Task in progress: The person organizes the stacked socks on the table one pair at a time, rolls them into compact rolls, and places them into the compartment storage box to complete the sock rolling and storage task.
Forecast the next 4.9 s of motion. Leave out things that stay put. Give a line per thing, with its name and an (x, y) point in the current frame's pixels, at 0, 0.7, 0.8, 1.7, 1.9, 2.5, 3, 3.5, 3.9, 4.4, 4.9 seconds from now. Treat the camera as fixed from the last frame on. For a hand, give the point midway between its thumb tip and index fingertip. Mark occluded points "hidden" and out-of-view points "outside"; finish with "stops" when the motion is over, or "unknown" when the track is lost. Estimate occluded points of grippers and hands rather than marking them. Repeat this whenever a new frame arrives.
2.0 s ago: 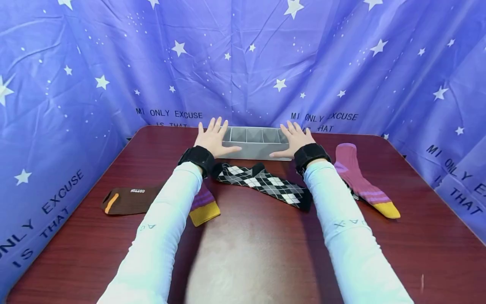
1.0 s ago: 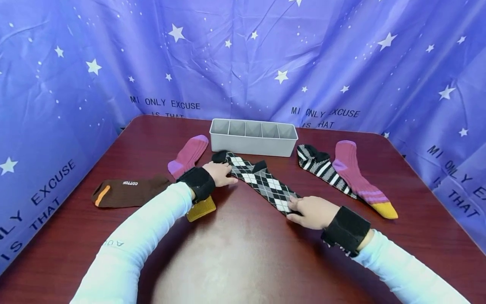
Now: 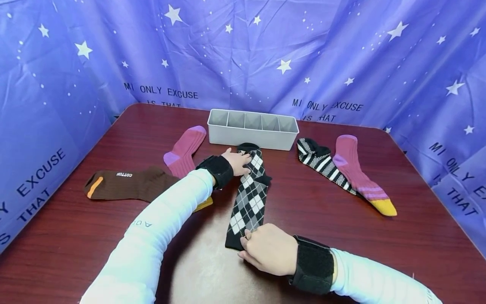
left hand: (257, 165) (262, 161) (263, 165) (240, 240) (243, 236) (245, 224) (247, 227) (252, 219) (249, 227) (246, 218) (244, 217)
right hand: (250, 250) (256, 232) (261, 223) (263, 245) (265, 243) (267, 235) (270, 226) (271, 221) (267, 226) (266, 226) (265, 222)

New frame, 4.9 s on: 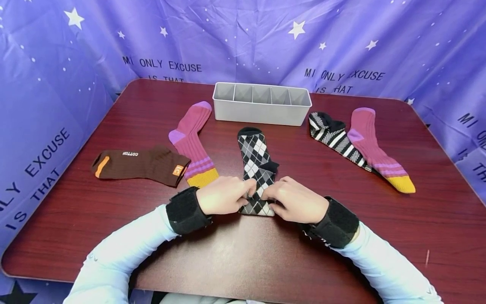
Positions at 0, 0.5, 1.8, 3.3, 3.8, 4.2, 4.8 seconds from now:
black argyle socks: (257, 173) (257, 172) (256, 175) (254, 182) (255, 182) (255, 182) (256, 188)

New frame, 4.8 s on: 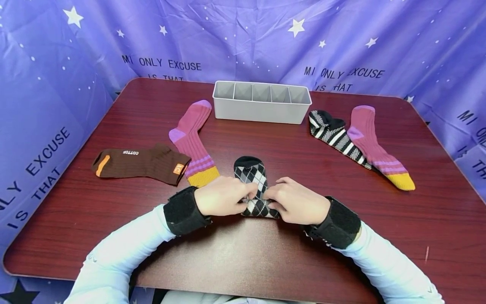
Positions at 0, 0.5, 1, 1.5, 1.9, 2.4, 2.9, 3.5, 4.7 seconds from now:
black argyle socks: (257, 186) (257, 187) (256, 188) (257, 189) (259, 193) (259, 198) (256, 195) (256, 193) (256, 207)
right hand: (276, 207) (272, 203) (273, 210) (274, 212) (274, 214) (276, 210) (271, 198) (273, 206) (273, 202)

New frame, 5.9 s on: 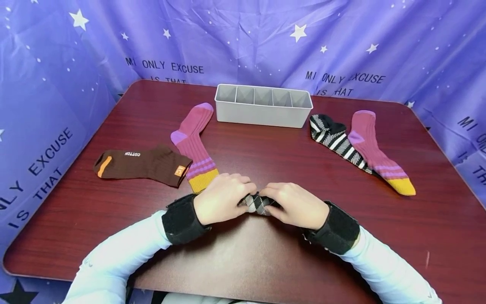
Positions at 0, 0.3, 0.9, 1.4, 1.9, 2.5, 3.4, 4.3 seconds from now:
black argyle socks: (257, 203) (262, 201) (264, 199) (249, 192) (246, 186) (287, 127) (303, 97) (295, 103)
left hand: (256, 202) (260, 197) (258, 197) (256, 190) (252, 187) (248, 127) (223, 100) (224, 101)
right hand: (268, 204) (271, 199) (272, 190) (262, 199) (264, 191) (292, 132) (312, 98) (307, 104)

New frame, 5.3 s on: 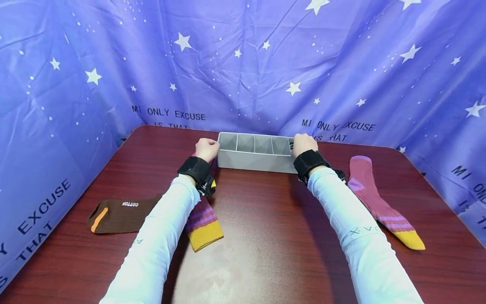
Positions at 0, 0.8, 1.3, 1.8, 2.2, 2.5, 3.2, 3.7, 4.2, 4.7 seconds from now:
pink socks with yellow cuffs: (202, 213) (194, 192) (211, 196) (224, 215) (238, 225) (249, 227) (260, 228) (258, 227) (257, 224) (258, 223)
left hand: (225, 144) (200, 177) (212, 183) (228, 185) (248, 193) (262, 193) unknown
right hand: (302, 147) (214, 241) (238, 250) (254, 282) outside outside outside (278, 269) (286, 289) (283, 296)

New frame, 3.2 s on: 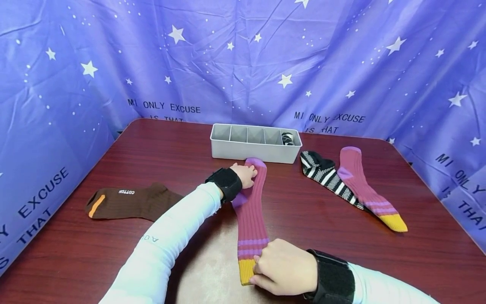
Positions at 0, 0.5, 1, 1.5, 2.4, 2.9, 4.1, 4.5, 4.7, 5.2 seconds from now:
right hand: (264, 283) (266, 247) (275, 267) (272, 273) (267, 252) (271, 256) (272, 259) (273, 252) (271, 255) (273, 262)

